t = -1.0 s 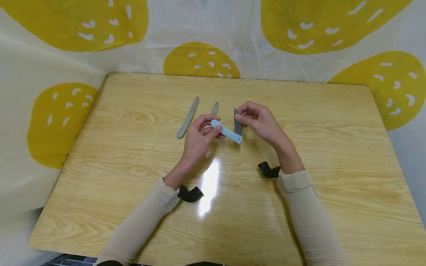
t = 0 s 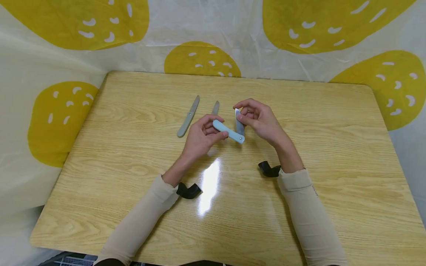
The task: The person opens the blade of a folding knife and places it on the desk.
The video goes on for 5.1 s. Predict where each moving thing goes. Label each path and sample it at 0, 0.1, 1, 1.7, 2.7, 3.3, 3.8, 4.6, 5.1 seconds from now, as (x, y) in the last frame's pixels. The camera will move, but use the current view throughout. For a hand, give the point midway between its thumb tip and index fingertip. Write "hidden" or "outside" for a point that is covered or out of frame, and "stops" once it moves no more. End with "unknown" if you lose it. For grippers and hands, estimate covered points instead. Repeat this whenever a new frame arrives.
light blue folding knife: (236, 135) (236, 135) (234, 128) (234, 126) (230, 119) (226, 117) (227, 118) (234, 124) (232, 128)
left hand: (230, 128) (229, 127) (224, 124) (224, 124) (219, 121) (216, 120) (218, 122) (229, 139) (231, 143)
right hand: (240, 113) (240, 112) (247, 104) (251, 103) (254, 103) (253, 104) (252, 104) (251, 103) (246, 105)

